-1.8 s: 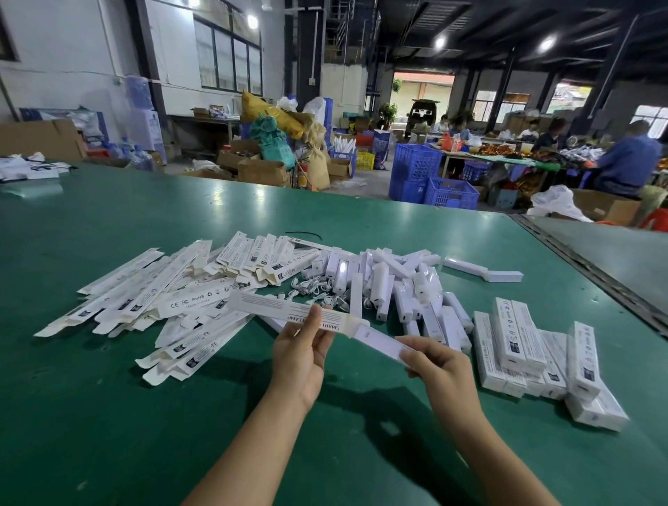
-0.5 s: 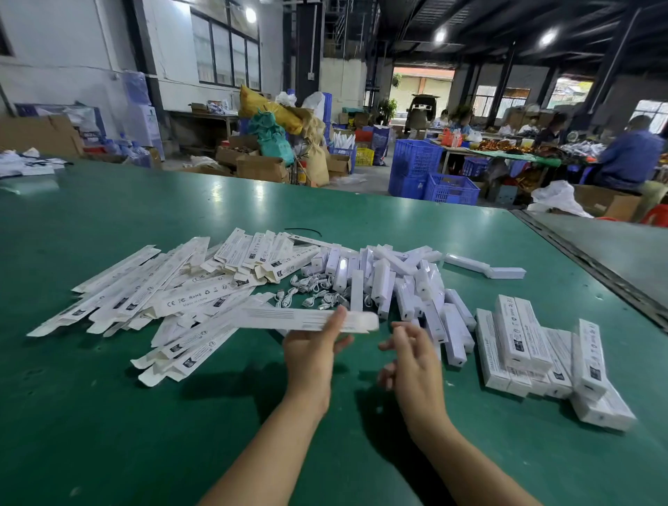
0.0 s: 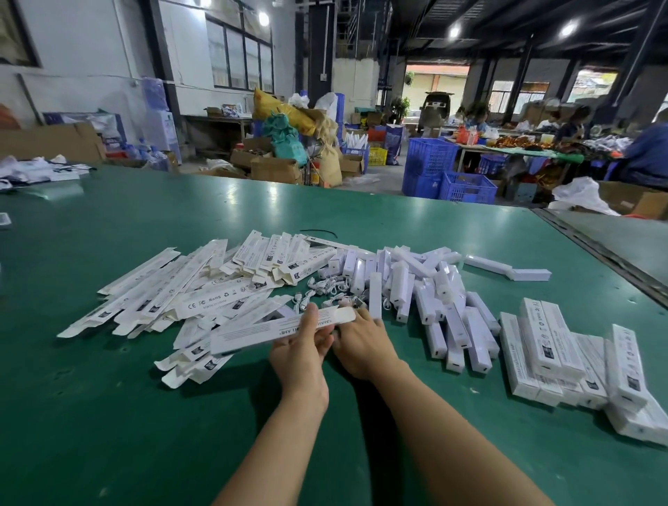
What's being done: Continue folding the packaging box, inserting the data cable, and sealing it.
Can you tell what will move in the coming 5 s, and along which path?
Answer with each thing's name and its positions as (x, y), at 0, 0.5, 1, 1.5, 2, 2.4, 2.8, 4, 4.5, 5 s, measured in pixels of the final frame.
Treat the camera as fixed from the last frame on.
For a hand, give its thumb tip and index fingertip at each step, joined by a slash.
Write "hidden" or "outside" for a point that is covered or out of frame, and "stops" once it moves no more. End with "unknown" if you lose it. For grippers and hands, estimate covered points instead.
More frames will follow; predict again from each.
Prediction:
long white printed packaging box: (280, 330) (271, 332) (291, 328) (294, 329) (297, 328) (334, 331) (348, 332) (376, 334) (396, 334) (392, 333)
coiled white data cable: hidden (367, 352) (402, 394) (413, 380) (411, 383) (414, 357) (418, 355) hidden hidden hidden
left hand: (314, 306)/(312, 315) (304, 305)/(303, 317) (323, 308)/(322, 319) (328, 309)/(327, 317) (332, 311)/(330, 318) (373, 327)/(365, 329) (395, 342)/(386, 340) (411, 343)/(406, 367) (431, 360)/(413, 317) (417, 352)/(411, 320)
right hand: (333, 327)/(331, 314) (370, 366)/(363, 329) (412, 383)/(397, 386) (398, 391)/(399, 359) (401, 394)/(402, 360) (417, 364)/(410, 347) (416, 363)/(424, 360) (410, 378)/(427, 383) (425, 371)/(433, 381) (413, 375)/(414, 371)

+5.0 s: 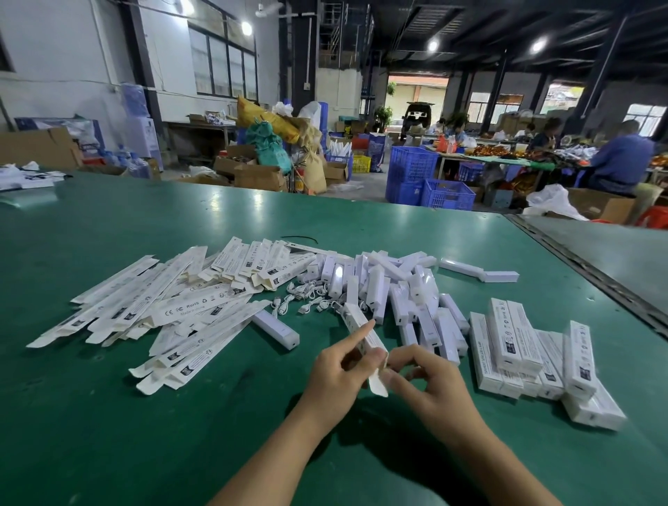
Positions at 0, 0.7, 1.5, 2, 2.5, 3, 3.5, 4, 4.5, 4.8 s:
long white printed packaging box: (363, 334) (366, 337) (369, 337) (369, 334) (373, 323) (443, 296) (542, 331) (556, 347) stops
left hand: (386, 350)/(381, 321) (374, 341)/(383, 330) (372, 351)/(379, 329) (388, 353)/(388, 336) (385, 347)/(391, 340) (391, 367)/(377, 315) (391, 372)/(381, 330) (381, 366)/(382, 346) (256, 317)/(240, 285) (233, 326)/(229, 307)
right hand: (382, 373)/(383, 369) (375, 382)/(371, 359) (385, 365)/(383, 353) (382, 368)/(380, 364) (383, 351)/(371, 355) (440, 328)/(431, 339) (525, 325)/(514, 333) (515, 339)/(491, 342) (457, 333)/(448, 343) (453, 333)/(443, 343)

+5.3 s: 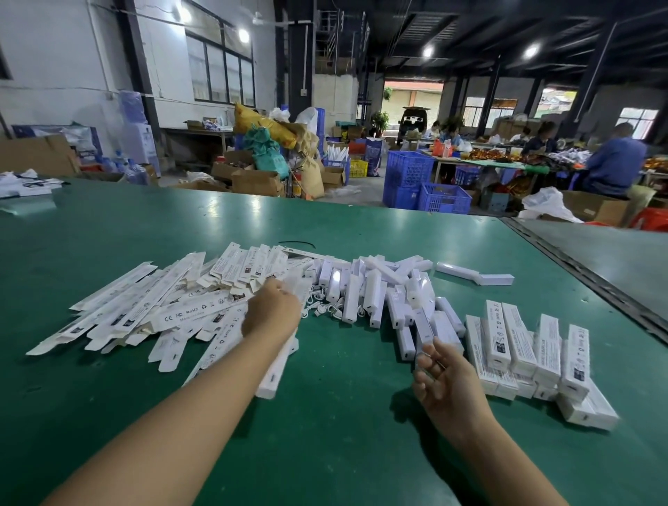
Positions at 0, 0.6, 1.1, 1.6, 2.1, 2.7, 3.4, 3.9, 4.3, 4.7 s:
long white printed packaging box: (282, 344) (359, 368) (352, 365) (354, 360) (390, 327) (386, 345) (372, 333) (367, 332) stops
left hand: (280, 290)/(284, 288) (358, 322)/(350, 327) (339, 323)/(339, 311) (338, 322)/(332, 312) (412, 382)/(396, 325) (387, 364)/(390, 350) (398, 369)/(383, 331) (378, 351)/(375, 331) (377, 354)/(383, 343) (374, 354)/(385, 342)
right hand: (426, 341)/(423, 352) (370, 366)/(358, 363) (355, 388)/(348, 376) (358, 378)/(356, 374) (394, 349)/(399, 341) (409, 361)/(397, 350) (398, 369)/(393, 347) (400, 386)/(378, 360) (386, 370)/(388, 356) (388, 369)/(387, 356)

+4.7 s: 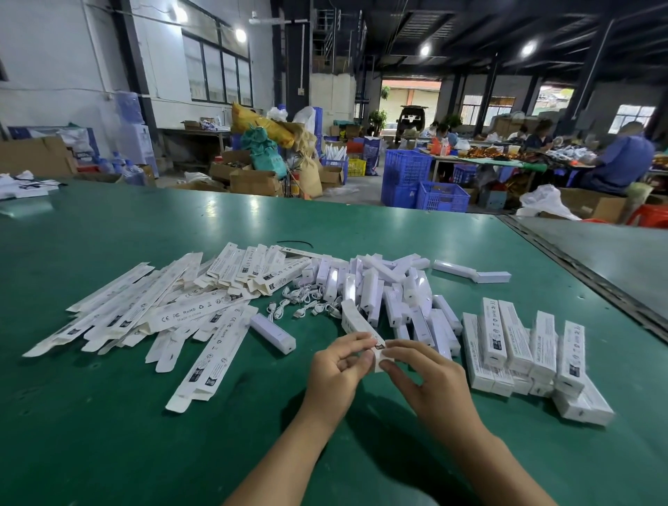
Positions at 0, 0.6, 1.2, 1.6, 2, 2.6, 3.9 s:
long white printed packaging box: (361, 329) (360, 329) (379, 336) (368, 328) (343, 327) (315, 322) (317, 319)
white LED light bar: (438, 335) (438, 335) (438, 335) (438, 335) (438, 335) (435, 336) (379, 349)
left hand: (371, 353)/(381, 341) (375, 353)/(382, 346) (357, 336)/(371, 334) (338, 327)/(361, 315) (355, 341)/(356, 337) (329, 326)/(323, 331) (339, 327)/(332, 327)
right hand: (385, 367)/(383, 354) (388, 367)/(385, 360) (395, 374)/(392, 328) (380, 376)/(381, 349) (411, 344)/(410, 350) (434, 356)/(430, 351) (395, 353)/(404, 344)

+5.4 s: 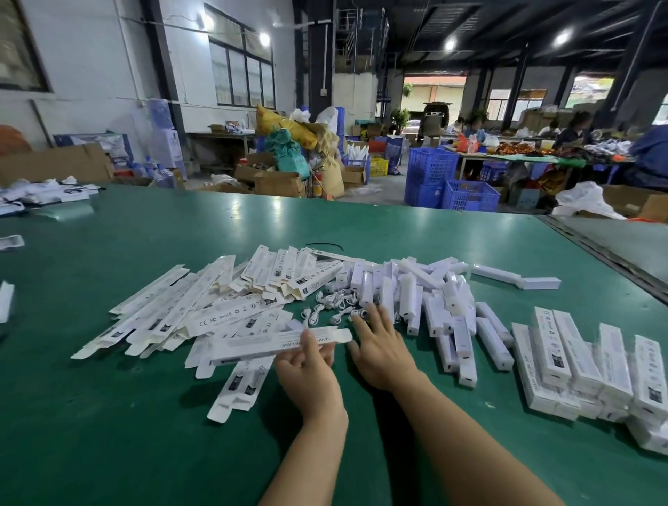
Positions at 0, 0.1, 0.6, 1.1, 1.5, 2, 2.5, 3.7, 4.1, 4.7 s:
long white printed packaging box: (277, 343) (278, 337) (285, 333) (290, 329) (296, 331) (303, 332) (354, 326) (401, 344) (395, 346) (395, 349)
coiled white data cable: hidden hidden hidden (383, 408) (390, 407) (400, 399) (419, 366) hidden hidden hidden
left hand: (302, 332)/(304, 343) (305, 328)/(304, 338) (311, 327)/(310, 340) (316, 327)/(315, 335) (320, 327)/(317, 335) (324, 328)/(324, 338) (380, 336)/(377, 337) (429, 362)/(394, 314) (414, 347)/(398, 322) (415, 355)/(410, 332)
right hand: (351, 337)/(357, 309) (351, 334)/(358, 305) (396, 352)/(385, 348) (391, 412)/(373, 387) (377, 409)/(375, 387) (388, 399)/(389, 374) (417, 366)/(425, 362) (430, 370)/(435, 382) (425, 370)/(412, 381) (419, 379)/(421, 376)

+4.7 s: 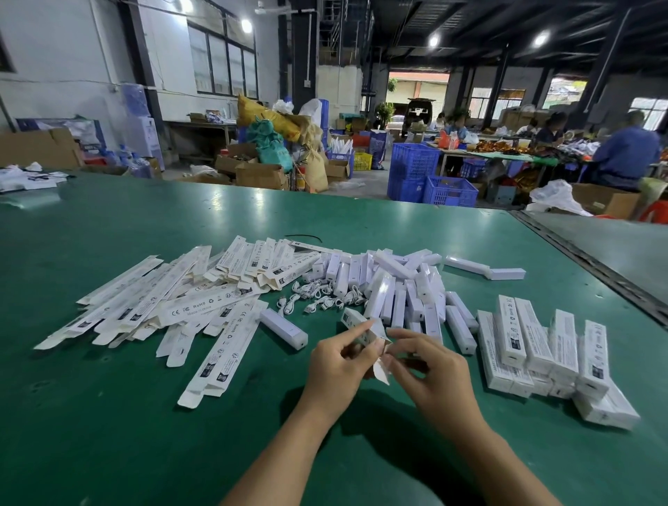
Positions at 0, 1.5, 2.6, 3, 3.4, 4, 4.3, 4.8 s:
long white printed packaging box: (364, 334) (365, 333) (364, 334) (368, 337) (379, 324) (477, 314) (491, 324) (495, 329)
left hand: (382, 339)/(378, 317) (374, 341)/(378, 326) (395, 359)/(382, 347) (398, 357)/(385, 349) (374, 334)/(380, 337) (380, 357)/(374, 319) (378, 357)/(371, 324) (378, 357)/(370, 325)
right hand: (387, 362)/(388, 359) (387, 355)/(388, 340) (384, 361)/(384, 355) (385, 361)/(380, 356) (392, 341)/(382, 333) (469, 332)/(463, 329) (483, 329)/(475, 327) (485, 340)/(466, 328)

